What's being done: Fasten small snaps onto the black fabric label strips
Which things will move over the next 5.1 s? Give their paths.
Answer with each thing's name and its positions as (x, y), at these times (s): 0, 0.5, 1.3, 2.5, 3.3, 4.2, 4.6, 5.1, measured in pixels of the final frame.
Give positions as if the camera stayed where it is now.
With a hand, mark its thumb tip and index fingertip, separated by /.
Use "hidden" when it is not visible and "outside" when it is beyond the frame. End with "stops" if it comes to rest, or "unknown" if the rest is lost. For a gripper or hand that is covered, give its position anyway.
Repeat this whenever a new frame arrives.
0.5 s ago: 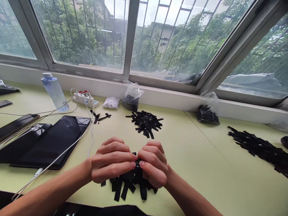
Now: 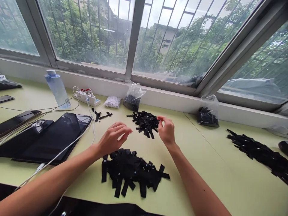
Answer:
black fabric strip: hidden hidden (134, 141) (132, 132) (130, 141) (133, 134) (133, 133) (131, 131)
left hand: (129, 133)/(133, 133) (130, 136)/(135, 135) (132, 138)/(135, 134) (130, 133)/(131, 132) (130, 135)/(131, 135) (132, 134)/(133, 135) (132, 134)/(134, 136) (130, 136)/(130, 140)
right hand: (160, 121)/(157, 118) (136, 152)/(133, 151) (136, 141)/(136, 143) (139, 134)/(139, 129) (133, 136)/(130, 137) (135, 137)/(131, 135) (135, 137)/(132, 134) (134, 139)/(130, 136)

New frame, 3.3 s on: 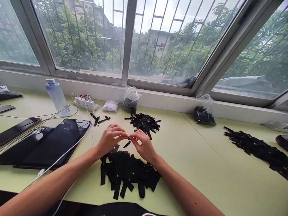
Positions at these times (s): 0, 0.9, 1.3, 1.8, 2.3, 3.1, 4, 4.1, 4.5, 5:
black fabric strip: (127, 143) (130, 136) (130, 135) (128, 133) (126, 133) (125, 139) (126, 140) (127, 140) (128, 142) (124, 141)
left hand: (128, 137)/(128, 137) (129, 137)/(130, 137) (129, 136)/(131, 138) (127, 138)/(127, 142) (126, 138)/(126, 141) (124, 138)/(126, 140) (125, 138)/(125, 140) (125, 138)/(125, 140) (129, 140)/(128, 139) (128, 144)/(128, 141)
right hand: (130, 138)/(128, 139) (132, 139)/(129, 138) (133, 138)/(129, 136) (131, 141)/(127, 138) (130, 139)/(127, 141) (134, 140)/(133, 142) (134, 141)/(129, 140) (134, 141)/(129, 140) (139, 134)/(136, 134) (137, 135)/(137, 137)

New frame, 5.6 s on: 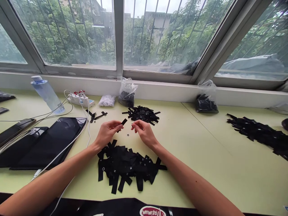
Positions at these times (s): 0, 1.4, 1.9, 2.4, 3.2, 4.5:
black fabric strip: (122, 124) (128, 127) (128, 129) (132, 129) (128, 133) (125, 137)
left hand: (123, 126)/(123, 125) (127, 131)/(129, 130) (127, 133)/(129, 130) (128, 134)/(130, 132) (128, 135)/(128, 137) (125, 130)/(126, 131)
right hand: (133, 125)/(132, 128) (128, 129)/(129, 131) (128, 130)/(129, 129) (134, 126)/(131, 126) (131, 131)/(126, 132) (130, 133)/(126, 136)

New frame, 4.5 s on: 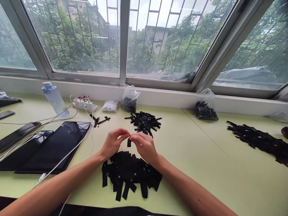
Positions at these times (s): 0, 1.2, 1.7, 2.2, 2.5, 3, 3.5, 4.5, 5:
black fabric strip: hidden hidden hidden hidden (135, 152) (132, 143) (133, 139) (128, 137) (128, 138)
left hand: (129, 135)/(130, 136) (130, 138)/(133, 137) (131, 142)/(135, 142) (128, 140)/(131, 141) (129, 140)/(133, 139) (133, 151)/(134, 146) (129, 143)/(132, 143) (126, 137)/(130, 135) (126, 139)/(131, 136)
right hand: (134, 138)/(130, 141) (135, 137)/(131, 138) (152, 122)/(150, 116) (138, 165)/(136, 161) (138, 157)/(138, 156) (134, 145)/(137, 146) (134, 137)/(133, 132) (132, 138)/(129, 137) (133, 139)/(130, 139)

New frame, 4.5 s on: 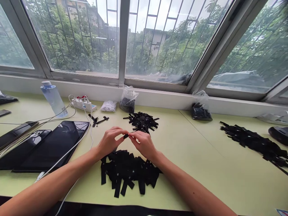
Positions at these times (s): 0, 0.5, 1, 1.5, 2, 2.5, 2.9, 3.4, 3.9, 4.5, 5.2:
black fabric strip: (126, 136) (126, 138) (126, 137) (129, 135) (128, 137) (127, 136) (125, 138) (127, 140) (126, 141) stops
left hand: (124, 137)/(129, 134) (125, 138)/(129, 135) (126, 138)/(129, 136) (129, 138)/(130, 138) (128, 139)/(130, 139) (125, 138)/(129, 137) (121, 138)/(127, 136) (121, 138)/(128, 140) (124, 137)/(127, 138) stops
right hand: (130, 138)/(127, 136) (131, 139)/(128, 138) (130, 138)/(130, 140) (131, 137)/(133, 139) (130, 138)/(133, 139) (129, 139)/(132, 138) (132, 140)/(128, 140) (133, 136)/(129, 136) (132, 138)/(127, 139) (129, 142)/(123, 140) (124, 147)/(127, 143)

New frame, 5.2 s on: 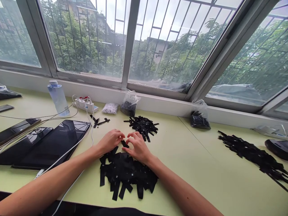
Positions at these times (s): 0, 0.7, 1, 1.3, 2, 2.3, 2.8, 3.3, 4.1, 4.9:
black fabric strip: (125, 144) (129, 136) (128, 142) (130, 143) (125, 125) (127, 128) (128, 130) (129, 130) (130, 136) (130, 137)
small dark snap piece: hidden hidden hidden hidden (122, 141) (122, 141) (126, 139) (130, 135) hidden hidden
left hand: (124, 138)/(125, 140) (129, 137)/(131, 136) (129, 134)/(131, 138) (129, 137)/(130, 141) (123, 129)/(123, 130) (123, 131)/(124, 132) (125, 133)/(125, 133) (127, 134)/(128, 134) (130, 138)/(132, 137) (130, 139)/(132, 137)
right hand: (123, 150)/(126, 146) (132, 137)/(130, 137) (135, 137)/(131, 137) (138, 137)/(132, 137) (128, 139)/(126, 136) (123, 143)/(121, 142) (124, 142)/(123, 145) (132, 136)/(129, 136) stops

